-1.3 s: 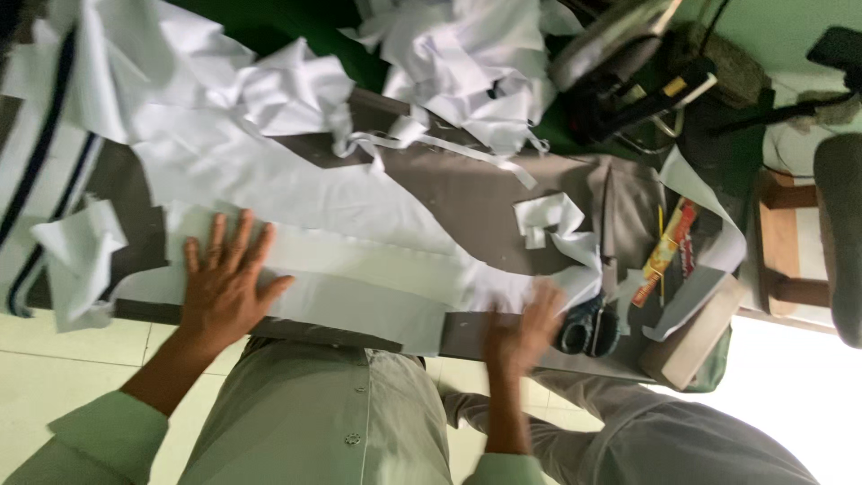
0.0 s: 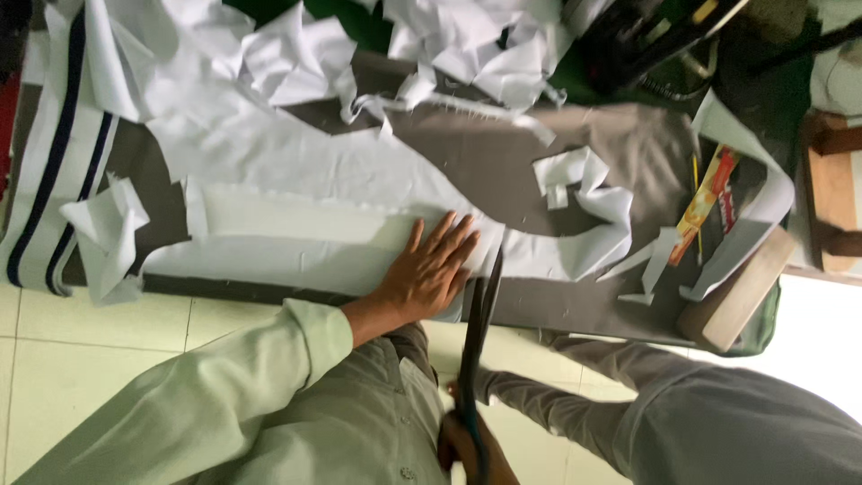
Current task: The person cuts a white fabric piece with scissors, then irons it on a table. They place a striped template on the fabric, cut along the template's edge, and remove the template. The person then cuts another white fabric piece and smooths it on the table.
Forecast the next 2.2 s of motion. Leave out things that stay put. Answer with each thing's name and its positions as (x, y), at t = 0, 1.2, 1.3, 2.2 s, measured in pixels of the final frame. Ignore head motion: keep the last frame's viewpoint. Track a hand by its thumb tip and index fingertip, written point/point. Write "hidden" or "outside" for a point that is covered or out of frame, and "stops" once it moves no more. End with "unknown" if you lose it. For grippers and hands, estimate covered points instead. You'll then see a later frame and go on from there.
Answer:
long white fabric piece: (312, 209) (327, 229) (339, 238) (329, 255)
left hand: (470, 285)/(479, 246) (444, 316)/(438, 313) (448, 315)/(443, 316) (453, 331)/(448, 330)

